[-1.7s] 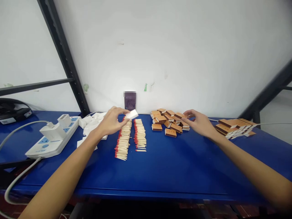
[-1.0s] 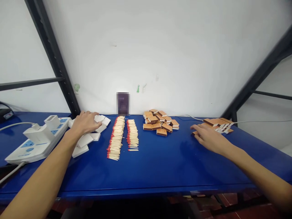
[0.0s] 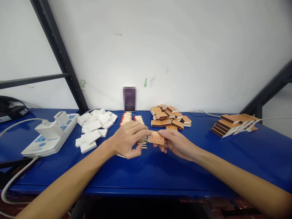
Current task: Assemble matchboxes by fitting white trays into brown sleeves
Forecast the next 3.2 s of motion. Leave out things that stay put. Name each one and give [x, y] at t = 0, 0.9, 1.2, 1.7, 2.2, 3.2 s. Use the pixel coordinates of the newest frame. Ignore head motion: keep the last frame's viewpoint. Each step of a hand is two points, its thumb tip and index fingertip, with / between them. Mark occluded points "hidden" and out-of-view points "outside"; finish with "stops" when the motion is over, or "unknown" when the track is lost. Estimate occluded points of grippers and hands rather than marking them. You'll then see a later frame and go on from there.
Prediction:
brown matchbox sleeve: [156, 138] [148, 124] [147, 117] [142, 103] [139, 107] [142, 111]
left hand: [141, 143]/[151, 137] [147, 124]/[146, 125] [148, 111]/[144, 119] [140, 107]/[139, 107] [136, 111]/[137, 111] [135, 115]/[136, 114]
right hand: [159, 131]/[155, 141] [154, 124]/[151, 121] [153, 112]/[149, 116] [146, 107]/[146, 105] [142, 110]/[141, 109] [146, 115]/[144, 113]

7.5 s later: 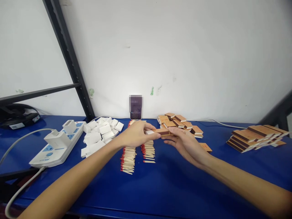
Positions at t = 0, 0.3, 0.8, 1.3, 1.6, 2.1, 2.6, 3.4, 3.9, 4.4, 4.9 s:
brown matchbox sleeve: [162, 131] [158, 126] [150, 122] [161, 119] [180, 114] [208, 142] stops
white matchbox tray: [151, 132] [147, 127] [143, 122] [144, 124] [145, 119] [109, 123] hidden hidden hidden hidden hidden
brown matchbox sleeve: hidden hidden hidden hidden hidden hidden [241, 135] [161, 130] [153, 116] [151, 118] [151, 124]
white matchbox tray: hidden hidden hidden hidden hidden hidden hidden [153, 131] [146, 117] [145, 122] [144, 126]
left hand: [161, 136]/[157, 138] [158, 124]/[147, 135] [145, 124]/[147, 118] [143, 127]/[144, 122] [144, 122]/[144, 118] [112, 127]/[113, 119] unknown
right hand: [168, 127]/[163, 129] [161, 122]/[162, 126] [152, 125]/[151, 121] [160, 121]/[159, 118] [184, 118]/[184, 115] [218, 140]/[221, 140] [247, 140]/[227, 132] [162, 134]/[162, 126] [156, 115]/[158, 117] [154, 116]/[155, 117] [154, 126]/[151, 123]

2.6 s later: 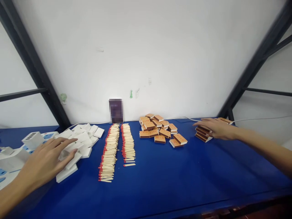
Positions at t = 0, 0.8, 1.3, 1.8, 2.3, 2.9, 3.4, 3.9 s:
brown matchbox sleeve: [204, 128] [137, 133] [131, 120] [130, 122] [131, 127] [165, 117] hidden hidden
white matchbox tray: hidden [130, 135] [125, 121] [125, 126] [125, 130] [126, 126] [81, 138] hidden
right hand: [208, 132]/[194, 127] [137, 137]/[138, 129] [134, 119]/[136, 120] [132, 120]/[133, 121] [134, 129]/[131, 127] [167, 119]/[168, 117] [188, 133]/[187, 130] [204, 135]/[196, 132]

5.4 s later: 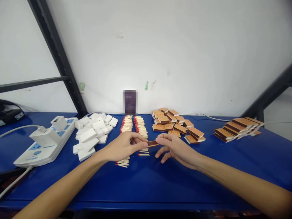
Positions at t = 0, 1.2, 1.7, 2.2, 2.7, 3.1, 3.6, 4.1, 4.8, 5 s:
brown matchbox sleeve: [153, 144] [156, 153] [193, 129] [197, 131] stops
white matchbox tray: hidden [144, 152] [145, 150] [143, 142] [87, 149] [86, 161] [86, 163] stops
brown matchbox sleeve: hidden hidden hidden hidden hidden [232, 130] [178, 137] [157, 140] [151, 150] [151, 158]
white matchbox tray: hidden hidden hidden hidden hidden hidden [188, 141] [148, 141] [142, 149] [142, 159]
left hand: [149, 144]/[147, 149] [141, 156]/[145, 149] [140, 154]/[143, 147] [139, 147]/[140, 140] [85, 155]/[88, 145] [80, 170]/[88, 158] [98, 154]/[111, 142] [152, 145]/[154, 137] [146, 152]/[150, 148] [142, 164]/[146, 152]
right hand: [154, 139]/[156, 143] [161, 158]/[153, 149] [192, 131]/[188, 123] [209, 124]/[202, 117] [236, 137]/[214, 130] [224, 132]/[215, 125] [184, 143]/[177, 130] [163, 144]/[152, 133] [154, 153]/[152, 149] [156, 166]/[152, 155]

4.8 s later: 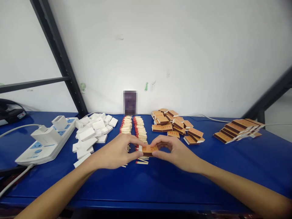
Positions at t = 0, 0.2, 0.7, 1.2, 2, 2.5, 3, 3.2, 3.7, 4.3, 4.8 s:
brown matchbox sleeve: [150, 150] [150, 158] [167, 156] [197, 139] [182, 141] stops
white matchbox tray: [141, 149] [140, 158] [141, 158] [142, 154] [89, 146] [88, 151] [86, 154] stops
red-tipped matchstick: hidden hidden hidden [143, 173] [138, 187] [140, 167] stops
brown matchbox sleeve: hidden hidden hidden hidden [224, 137] [224, 137] [224, 137] [224, 137] [228, 143] [161, 163] [156, 148]
white matchbox tray: hidden hidden hidden hidden hidden hidden hidden hidden hidden [150, 158] [144, 149]
left hand: [144, 152]/[148, 148] [140, 163]/[145, 152] [135, 162]/[141, 155] [136, 159]/[141, 150] [86, 152]/[86, 145] [83, 159]/[86, 150] [82, 165]/[87, 160] [87, 173]/[95, 172] [112, 176]/[117, 175] [150, 163]/[151, 155] [146, 153]/[148, 137]
right hand: [152, 153]/[150, 149] [154, 166]/[151, 155] [172, 164]/[168, 155] [200, 142]/[198, 134] [143, 184]/[146, 184] [155, 162]/[157, 164] [222, 147]/[217, 140] [222, 143]/[217, 135] [222, 144]/[220, 139] [160, 166]/[159, 153] [160, 142]/[158, 146]

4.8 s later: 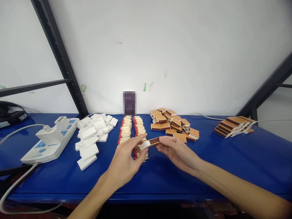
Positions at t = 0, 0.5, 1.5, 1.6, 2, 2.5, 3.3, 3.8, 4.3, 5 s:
brown matchbox sleeve: [155, 141] [152, 132] [124, 159] [125, 159] [137, 158] [183, 121] hidden hidden hidden hidden
white matchbox tray: [144, 145] [141, 135] [117, 160] [118, 160] [120, 160] [120, 159] [112, 149] [96, 147] hidden hidden
brown matchbox with white tray: hidden hidden hidden hidden hidden hidden hidden [231, 122] [228, 123] [183, 121]
left hand: [146, 149]/[147, 134] [145, 133]/[145, 141] [116, 165]/[122, 154] [116, 165]/[121, 154] [113, 164]/[119, 153] [113, 164]/[119, 152] [105, 156]/[109, 145] [100, 159]/[104, 146] [117, 165]/[122, 149] [130, 138]/[133, 127]
right hand: [159, 138]/[157, 142] [154, 136]/[154, 126] [130, 166]/[128, 156] [133, 165]/[130, 156] [146, 162]/[143, 155] [184, 124]/[189, 124] [219, 120]/[220, 113] [222, 124]/[225, 120] [224, 125]/[225, 124] [185, 121]/[183, 117]

